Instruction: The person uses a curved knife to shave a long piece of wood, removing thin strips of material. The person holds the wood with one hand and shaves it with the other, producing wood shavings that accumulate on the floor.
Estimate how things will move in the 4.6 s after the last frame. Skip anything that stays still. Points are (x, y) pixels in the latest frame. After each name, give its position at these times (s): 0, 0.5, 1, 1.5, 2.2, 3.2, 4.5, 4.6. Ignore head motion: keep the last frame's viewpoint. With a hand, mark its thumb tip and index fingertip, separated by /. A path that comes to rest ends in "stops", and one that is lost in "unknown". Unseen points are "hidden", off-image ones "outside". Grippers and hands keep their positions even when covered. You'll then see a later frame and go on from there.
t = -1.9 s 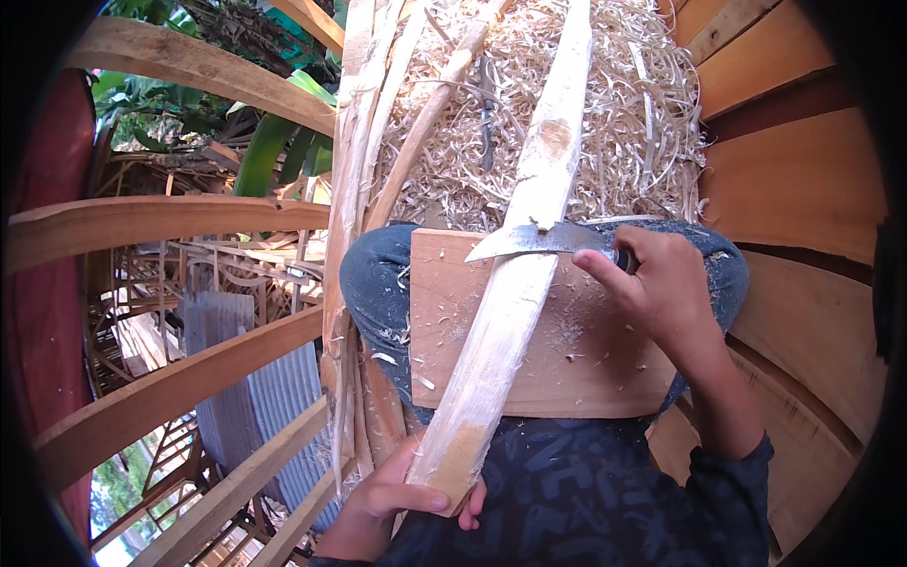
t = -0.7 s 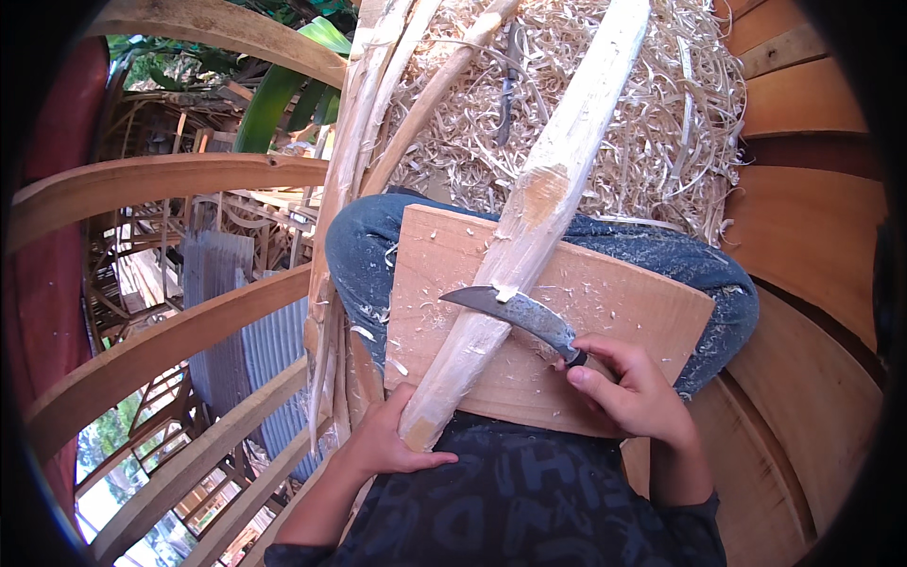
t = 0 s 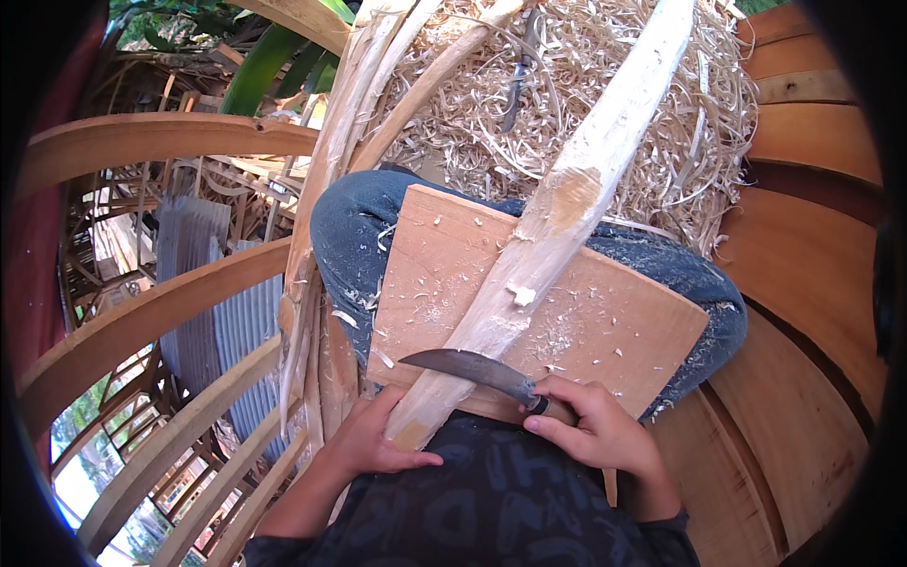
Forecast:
curved knife with dark handle: (499, 377) (538, 338) (490, 383) (483, 360) (503, 359) (515, 352) (491, 367) (485, 378)
long pale wood piece with a knot: (563, 213) (589, 220) (513, 214) (523, 220) (536, 225) (526, 235) (515, 240) (516, 239)
left hand: (439, 464)/(417, 398) (447, 475)/(426, 408) (415, 479)/(392, 422) (414, 456)/(393, 402) (420, 455)/(402, 403) stops
right hand: (531, 425)/(528, 404) (554, 408)/(548, 393) (524, 432)/(517, 407) (502, 419)/(501, 403) (526, 414)/(528, 401) (528, 416)/(536, 392) (519, 419)/(520, 400) (521, 418)/(523, 399)

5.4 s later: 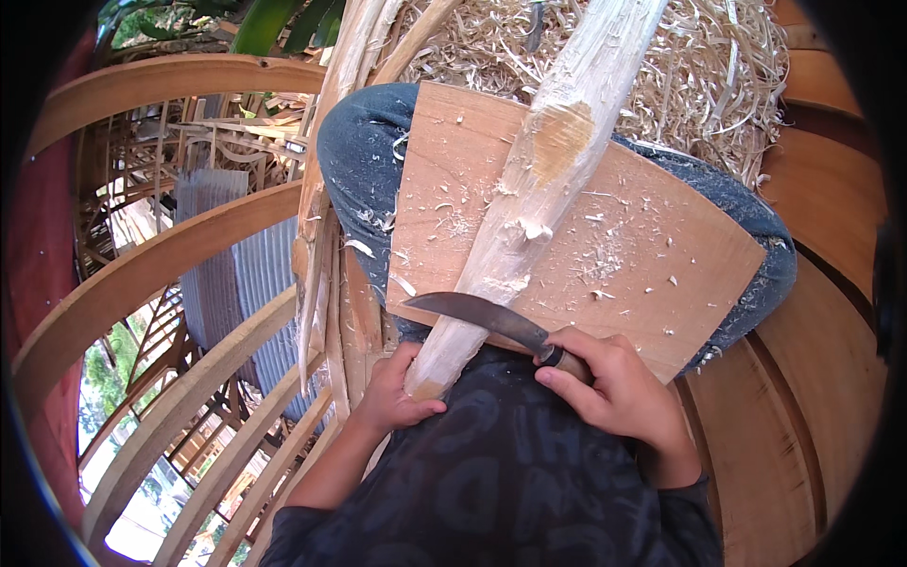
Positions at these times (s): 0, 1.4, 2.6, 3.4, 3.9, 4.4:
curved knife with dark handle: (507, 323) (537, 298) (568, 247) (535, 268) (565, 237) (591, 220)
long pale wood piece with a knot: (547, 164) (550, 169) (568, 164) (573, 173) (584, 168) (592, 155)
right hand: (555, 369)/(557, 348) (562, 364)/(572, 334) (585, 278)/(626, 297) (560, 280)/(610, 300) (565, 278)/(617, 301) (596, 251)/(650, 276)

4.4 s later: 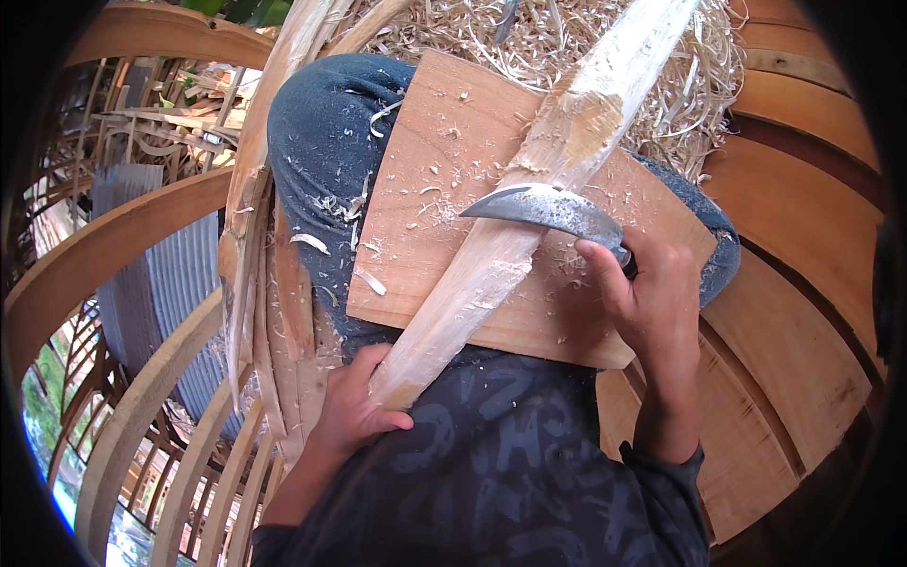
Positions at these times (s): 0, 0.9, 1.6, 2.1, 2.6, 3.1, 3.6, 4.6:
curved knife with dark handle: (567, 213) (581, 193) (639, 138) (642, 136) (628, 119) (664, 94) (682, 56) (720, 57)
long pale wood piece with a knot: (561, 149) (567, 140) (575, 131) (579, 111) (555, 120) (571, 121) (588, 81) hidden
left hand: (414, 427)/(391, 347) (423, 427)/(394, 353) (422, 427)/(394, 345) (438, 425)/(403, 339) (427, 421)/(397, 342) (428, 427)/(387, 353) (436, 451)/(357, 351) unknown
right hand: (577, 243)/(621, 267) (585, 221)/(634, 248) (641, 166)/(679, 221) (641, 165)/(668, 208) (619, 157)/(656, 194) (690, 111)/(701, 177) (693, 88)/(672, 116) (709, 81)/(695, 108)

